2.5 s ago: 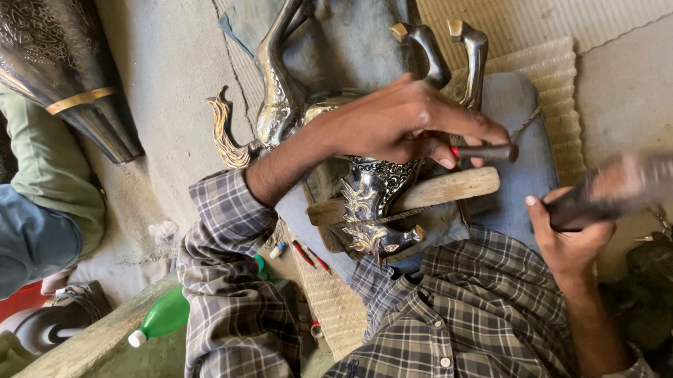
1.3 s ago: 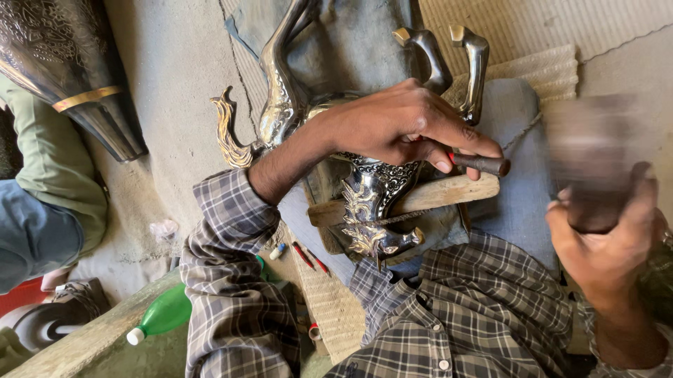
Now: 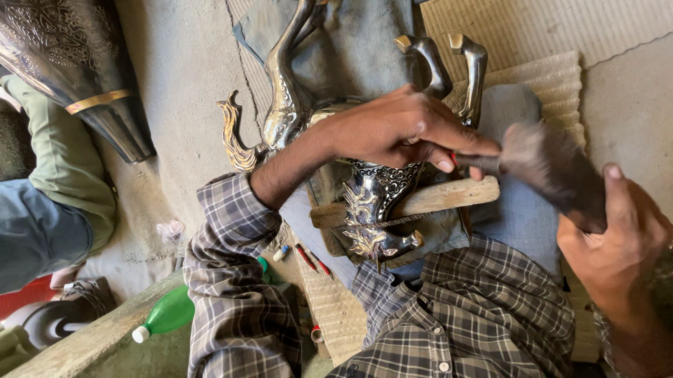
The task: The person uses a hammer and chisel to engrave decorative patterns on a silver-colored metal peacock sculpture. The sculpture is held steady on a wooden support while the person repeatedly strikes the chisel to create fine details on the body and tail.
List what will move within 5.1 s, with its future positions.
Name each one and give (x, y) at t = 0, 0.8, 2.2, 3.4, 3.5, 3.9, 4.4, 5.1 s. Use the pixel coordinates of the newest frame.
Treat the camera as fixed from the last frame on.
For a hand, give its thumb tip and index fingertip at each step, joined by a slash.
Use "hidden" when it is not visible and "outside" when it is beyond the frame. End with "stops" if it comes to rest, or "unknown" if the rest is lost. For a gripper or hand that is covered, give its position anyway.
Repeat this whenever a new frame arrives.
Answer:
metal chisel with red band: (478, 163) (486, 160) (475, 161) (482, 160) (483, 159) (483, 157) (473, 151) (283, 113)
dark wooden mallet: (560, 176) (622, 198) (638, 232) (599, 171) (620, 159) (648, 162) (579, 165) (648, 150)
left hand: (442, 155)/(495, 146) (456, 168)/(504, 144) (449, 172)/(492, 148) (448, 159)/(493, 146) (446, 153)/(494, 145) (444, 151)/(499, 142) (452, 152)/(493, 136) (299, 130)/(284, 98)
right hand: (578, 203)/(614, 172) (574, 190)/(591, 178) (574, 220)/(669, 210) (600, 209)/(639, 178) (606, 208)/(638, 181) (611, 212)/(622, 193) (613, 210)/(628, 190) (596, 163)/(649, 133)

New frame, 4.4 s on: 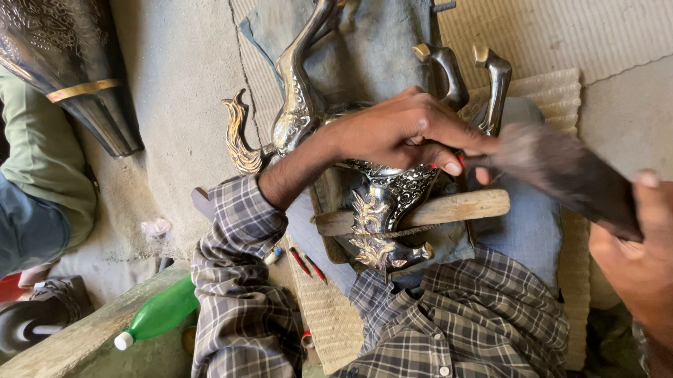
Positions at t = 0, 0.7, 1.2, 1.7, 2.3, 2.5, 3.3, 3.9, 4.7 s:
metal chisel with red band: (477, 162) (288, 114) (293, 199) (302, 180) (298, 97) (315, 104) (318, 110) (320, 115) (336, 116)
dark wooden mallet: (573, 178) (636, 167) (573, 152) (573, 152) (587, 152) (631, 194) (406, 88) (396, 47) (370, 67)
left hand: (455, 161)/(499, 148) (302, 132)/(289, 98) (298, 201)/(293, 185) (304, 187)/(308, 170) (324, 112)/(295, 88) (334, 117)/(310, 85) (337, 125)/(323, 109) (337, 124)/(315, 103) (341, 125)/(335, 115)
right hand: (603, 223)/(620, 205) (586, 178)/(638, 150) (559, 156)/(586, 124) (543, 109)/(536, 94) (580, 174)/(603, 146) (588, 166)/(611, 135) (502, 95)/(437, 63) (483, 70)/(422, 21) (481, 73)/(392, 44)

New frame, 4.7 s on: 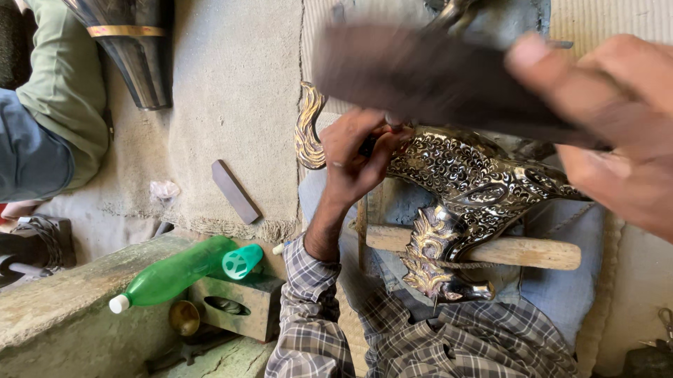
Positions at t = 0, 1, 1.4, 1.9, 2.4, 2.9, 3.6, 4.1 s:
metal chisel with red band: (393, 124) (404, 138) (404, 136) (403, 133) (403, 131) (369, 98) (414, 96) (415, 108)
dark wooden mallet: (463, 86) (549, 73) (488, 136) (486, 132) (533, 94) (626, 116) (632, 144) (551, 111)
left hand: (395, 135)/(394, 123) (404, 138)/(407, 125) (396, 143)/(394, 136) (402, 141)/(403, 135) (399, 142)/(401, 122) (387, 116)/(380, 81) (414, 117)/(417, 73) (413, 133)/(414, 86)
right hand: (568, 120)/(502, 69) (604, 134)/(549, 94) (601, 147)/(548, 112) (591, 150)/(533, 116) (599, 148)/(556, 95) (584, 184)/(637, 111) (589, 233)/(595, 230) (613, 150)/(596, 114)

